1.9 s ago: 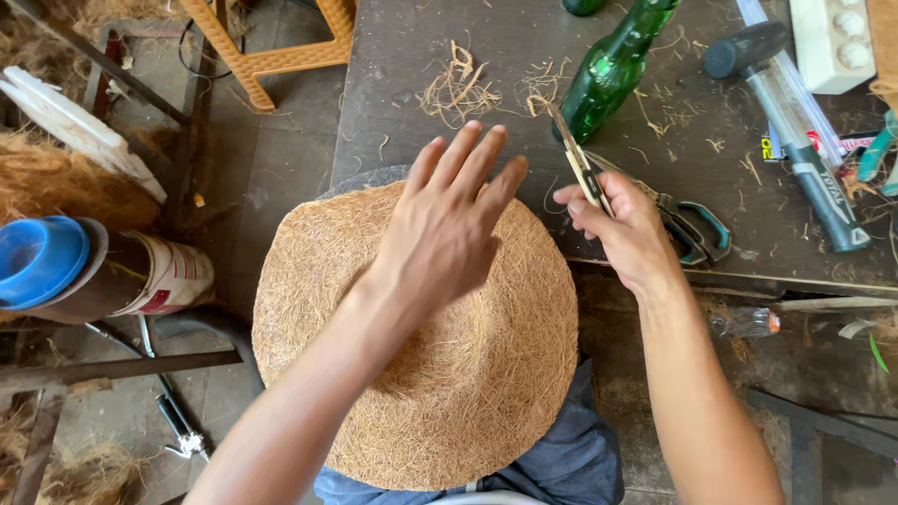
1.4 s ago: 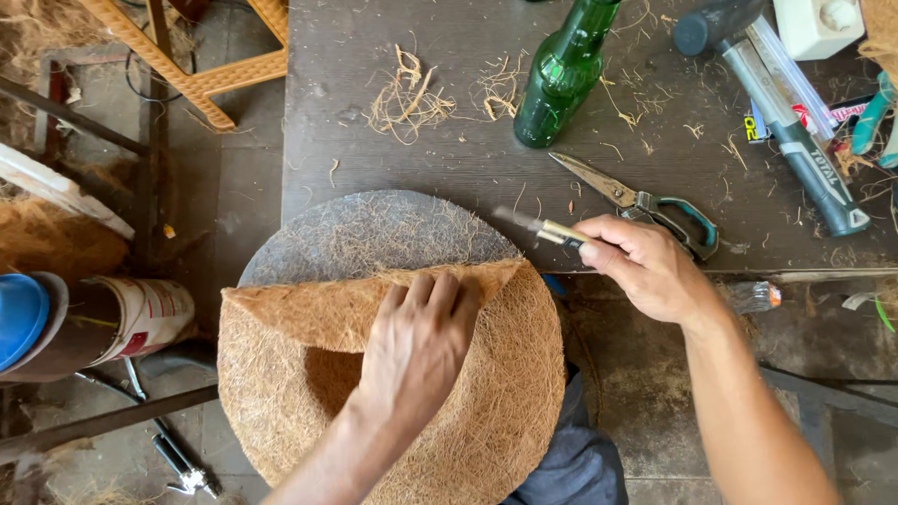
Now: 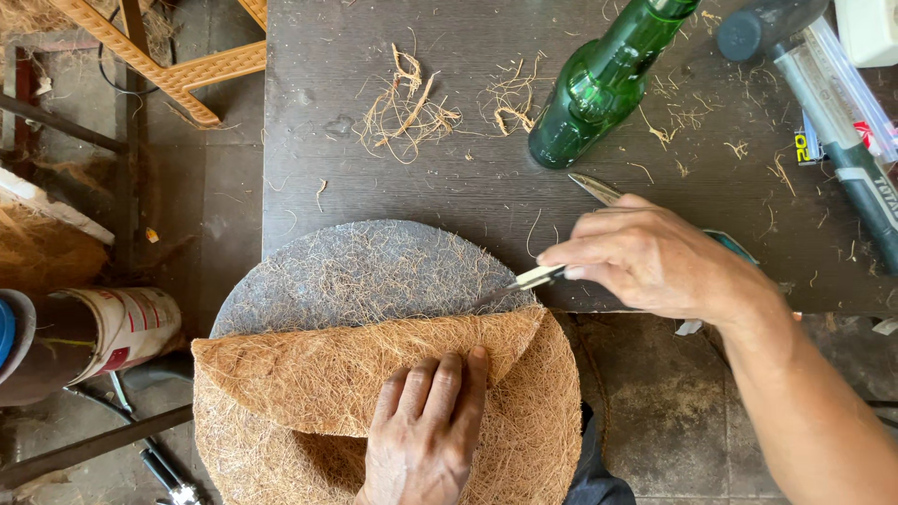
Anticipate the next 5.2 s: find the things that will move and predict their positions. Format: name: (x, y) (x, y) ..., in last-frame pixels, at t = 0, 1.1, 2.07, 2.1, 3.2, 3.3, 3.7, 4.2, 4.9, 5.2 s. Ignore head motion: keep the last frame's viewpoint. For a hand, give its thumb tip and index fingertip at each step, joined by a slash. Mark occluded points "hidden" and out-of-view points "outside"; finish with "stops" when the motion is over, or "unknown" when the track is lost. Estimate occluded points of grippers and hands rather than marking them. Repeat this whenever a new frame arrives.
cream and black utility knife: (533, 278) (638, 237) (572, 288) (574, 294) (606, 314) (600, 295) (514, 287) (586, 301) (543, 303) (577, 294)
left hand: (470, 397)/(477, 347) (478, 366)/(485, 346) (472, 393)/(479, 354) (472, 393)/(480, 354) (508, 364)/(504, 317) (495, 385)/(504, 330) (504, 396)/(506, 340) (500, 402)/(505, 346) (496, 410)/(504, 358) (493, 411)/(503, 359)
right hand: (569, 273)/(540, 264) (639, 270)/(656, 219) (598, 286)/(598, 280) (598, 289)/(598, 283) (626, 324)/(626, 306) (628, 296)/(622, 284) (540, 285)/(534, 273) (616, 302)/(601, 289) (570, 299)/(564, 292) (610, 296)/(595, 280)

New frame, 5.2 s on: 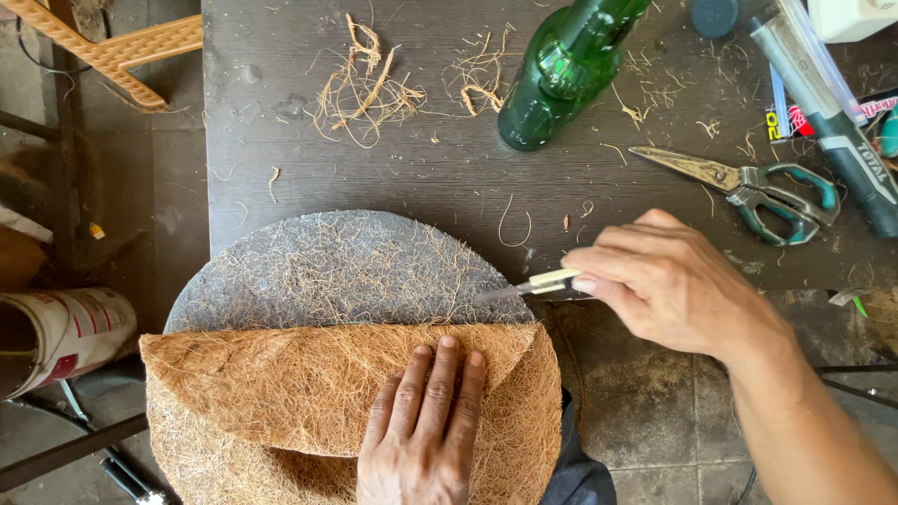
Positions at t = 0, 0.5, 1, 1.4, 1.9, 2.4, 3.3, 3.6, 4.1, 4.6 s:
brown coconut-fiber hat: (351, 435) (353, 431) (354, 437) (357, 438) (358, 441) (358, 447) (325, 447) (337, 440) stops
cream and black utility knife: (550, 282) (569, 299) (534, 312) (512, 316) (483, 323) (539, 331) (438, 351) (440, 355) (441, 359) (445, 315)
left hand: (466, 409)/(475, 354) (459, 417)/(473, 363) (447, 446)/(468, 387) (444, 449)/(462, 403) (433, 461)/(460, 411) (422, 467)/(456, 415) outside/(370, 468) (394, 444)/(361, 433) (393, 418)/(405, 404) (405, 425)/(392, 481)
right hand: (583, 283)/(568, 267) (598, 301)/(585, 282) (569, 315)/(548, 288) (548, 322)/(524, 299) (528, 322)/(497, 309) (581, 333)/(551, 315) (440, 390)/(462, 357) (448, 398)/(456, 361) (451, 396)/(460, 369) (450, 352)/(447, 335)

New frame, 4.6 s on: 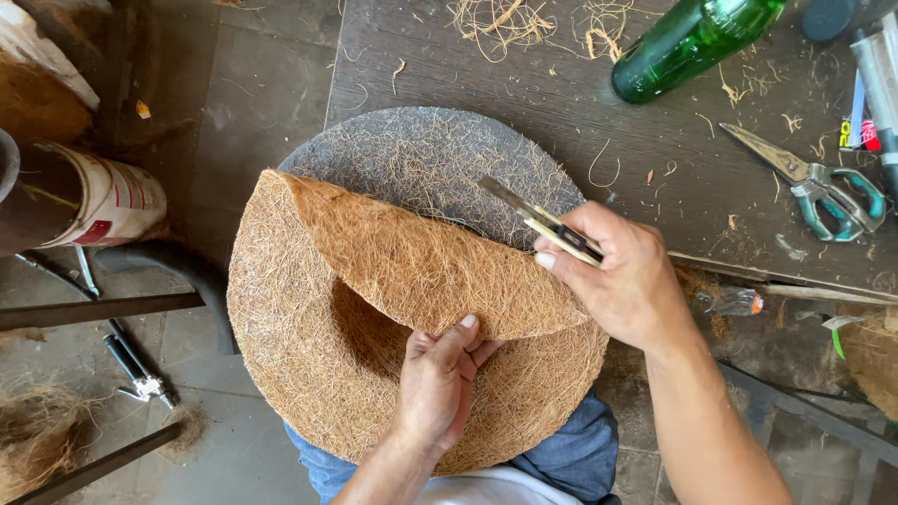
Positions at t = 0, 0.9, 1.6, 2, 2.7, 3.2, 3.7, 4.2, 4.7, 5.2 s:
cream and black utility knife: (544, 223) (488, 239) (589, 328) (586, 327) (618, 329) (675, 356) (614, 344) (688, 314) (567, 251) (622, 108)
long curly fiber strand: hidden hidden hidden hidden hidden (594, 352) (601, 329) (610, 302) (568, 220) (513, 112)
left hand: (475, 321)/(462, 361) (478, 321)/(482, 305) (504, 318)/(483, 289) (505, 319)/(487, 291) (498, 320)/(484, 289) (498, 319)/(484, 287) (504, 318)/(494, 298) (502, 318)/(496, 305) (502, 316)/(492, 288) (497, 318)/(488, 295)
right hand: (541, 256)/(542, 241) (515, 256)/(519, 253) (635, 357)/(606, 303) (628, 358)/(600, 300) (624, 364)/(615, 311) (673, 385)/(704, 376) (572, 359)/(590, 315) (621, 320)/(626, 320) (539, 277)/(554, 278) (538, 170)/(545, 168)

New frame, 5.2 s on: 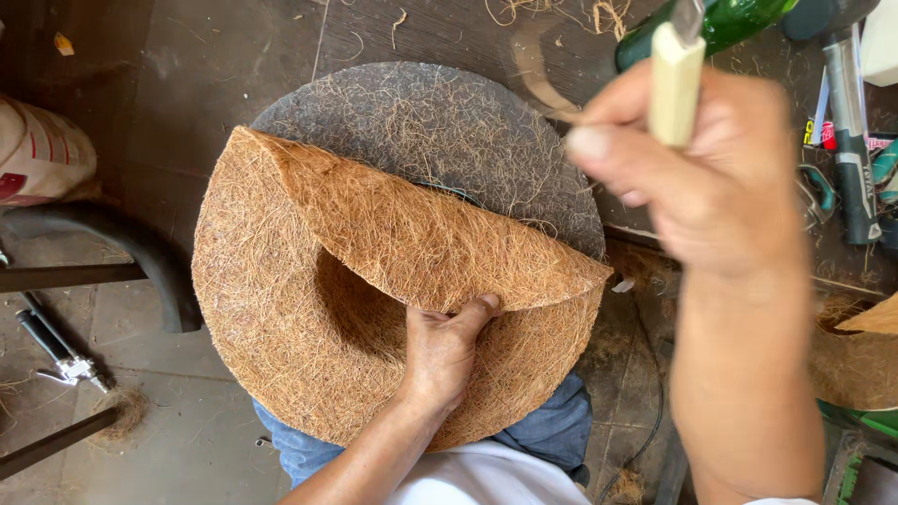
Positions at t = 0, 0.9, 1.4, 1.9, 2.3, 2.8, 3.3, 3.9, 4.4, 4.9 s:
cream and black utility knife: (676, 77) (579, 254) (581, 257) (575, 258) (577, 249) (628, 245) (530, 162) (555, 146) (679, 117) (840, 140)
long curly fiber strand: (540, 77) (572, 84) stops
short thick fiber strand: hidden hidden hidden hidden hidden (511, 223) (511, 226) (526, 228) (568, 186) (733, 184)
left hand: (495, 296)/(484, 273) (491, 302)/(480, 280) (493, 303)/(484, 286) (491, 301)/(473, 260) (493, 301)/(481, 275) (492, 301)/(487, 285) (493, 303)/(483, 273) (499, 294)/(503, 294) (493, 303)/(489, 291) (496, 303)/(482, 269)
right hand: (576, 139)/(581, 137) (601, 271)/(598, 251) (600, 277)/(599, 253) (591, 275)/(590, 259) (593, 267)/(599, 247) (625, 265)/(640, 245) (517, 207)/(524, 185) (516, 206)/(525, 176) (587, 162)/(622, 144) (783, 164)/(799, 155)

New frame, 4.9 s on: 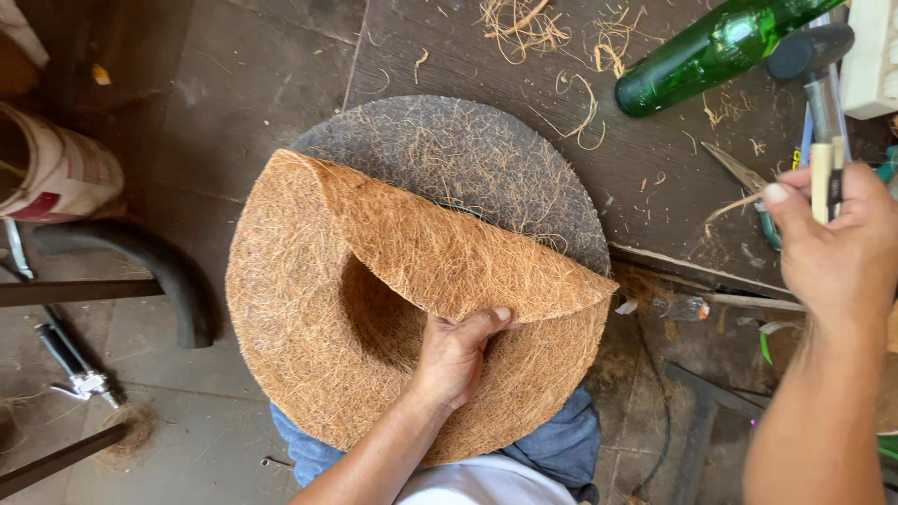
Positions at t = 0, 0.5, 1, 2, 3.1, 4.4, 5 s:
brown coconut-fiber hat: (413, 311) (422, 320) (456, 308) (469, 309) (496, 293) (466, 301) (453, 300)
cream and black utility knife: (825, 168) (630, 294) (587, 329) (638, 298) (619, 385) (601, 341) (590, 365)
short thick fiber strand: (730, 208) (702, 167) stops
left hand: (509, 315)/(495, 283) (509, 312)/(505, 303) (569, 296)/(624, 244) (500, 354)/(531, 319) (549, 364)/(562, 353) (519, 396)/(521, 376) (490, 387)/(495, 370)
right hand: (775, 189)/(789, 182) (610, 301)/(616, 261) (599, 310)/(602, 303) (665, 314)/(648, 297) (641, 420)/(637, 396) (620, 368)/(614, 334) (618, 395)/(606, 360)

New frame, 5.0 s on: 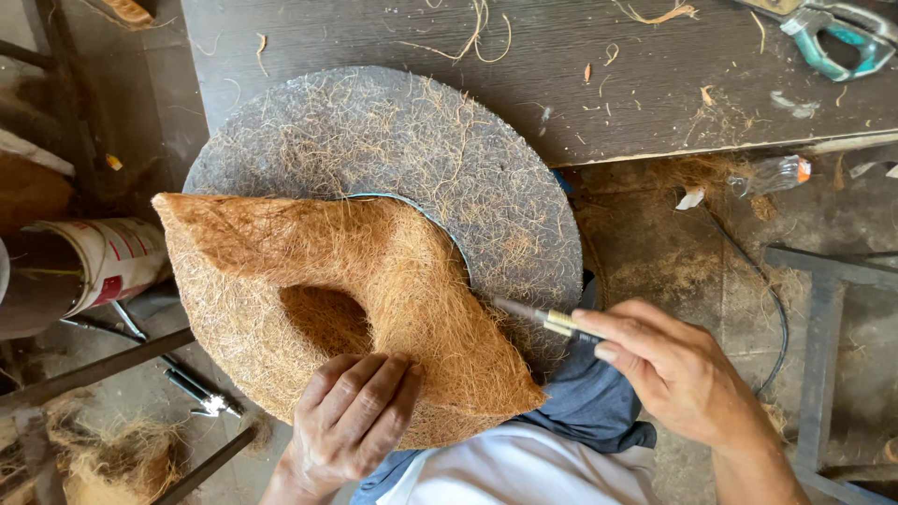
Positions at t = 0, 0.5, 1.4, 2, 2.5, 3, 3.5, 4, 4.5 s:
brown coconut-fiber hat: (344, 316) (342, 320) (331, 336) (356, 335) (361, 353) (360, 352) (370, 325) (382, 317) (370, 309)
gray round hat mold: (393, 140) (393, 140) (393, 140) (378, 125) (366, 139) stops
cream and black utility knife: (561, 324) (590, 296) (544, 365) (564, 299) (520, 222) (574, 226) (525, 227) (559, 260) (594, 316)
left hand: (405, 398)/(417, 373) (399, 404)/(414, 373) (380, 420)/(370, 379) (201, 357)/(157, 341) (285, 471)/(176, 476) (425, 286)/(441, 278) (424, 327)/(427, 299) (426, 335)/(429, 309) (449, 333)/(465, 305)
right hand: (603, 350)/(576, 315) (624, 331)/(611, 295) (525, 373)/(547, 350) (535, 332)/(561, 300) (501, 256)/(523, 227) (587, 265)/(586, 250) (567, 244)/(535, 217) (606, 277)/(566, 248) (615, 346)/(590, 306)

